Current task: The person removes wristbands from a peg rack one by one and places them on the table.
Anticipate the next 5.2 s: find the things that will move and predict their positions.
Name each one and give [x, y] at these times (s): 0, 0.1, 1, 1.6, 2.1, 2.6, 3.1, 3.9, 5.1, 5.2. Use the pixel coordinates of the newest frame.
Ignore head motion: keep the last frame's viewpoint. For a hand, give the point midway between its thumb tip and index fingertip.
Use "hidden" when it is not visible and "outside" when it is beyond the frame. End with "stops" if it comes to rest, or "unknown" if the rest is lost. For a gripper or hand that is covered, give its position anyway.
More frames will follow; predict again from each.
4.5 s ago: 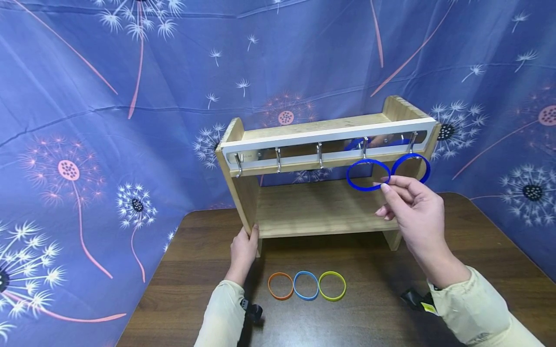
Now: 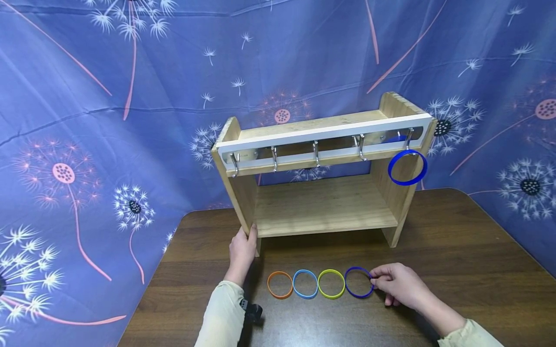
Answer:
dark blue wristband: [407, 167] [407, 167] [407, 167] [407, 167] [407, 167] [407, 167] [407, 167] [408, 167] [392, 214] [390, 220]
right hand: [377, 283] [378, 282] [381, 261] [399, 228] [415, 202] [422, 185] [425, 186] [429, 183] [416, 225] [415, 230]

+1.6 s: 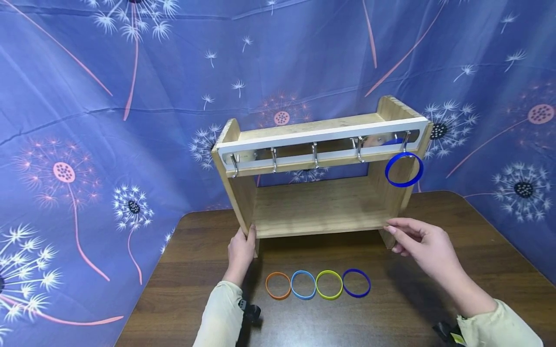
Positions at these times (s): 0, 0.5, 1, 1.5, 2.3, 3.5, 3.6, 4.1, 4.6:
dark blue wristband: [404, 169] [404, 169] [404, 169] [404, 169] [405, 169] [389, 215] [387, 221] [387, 241] [385, 263]
right hand: [396, 229] [411, 203] [419, 187] [422, 187] [426, 185] [412, 225] [412, 231] [411, 249] [409, 268]

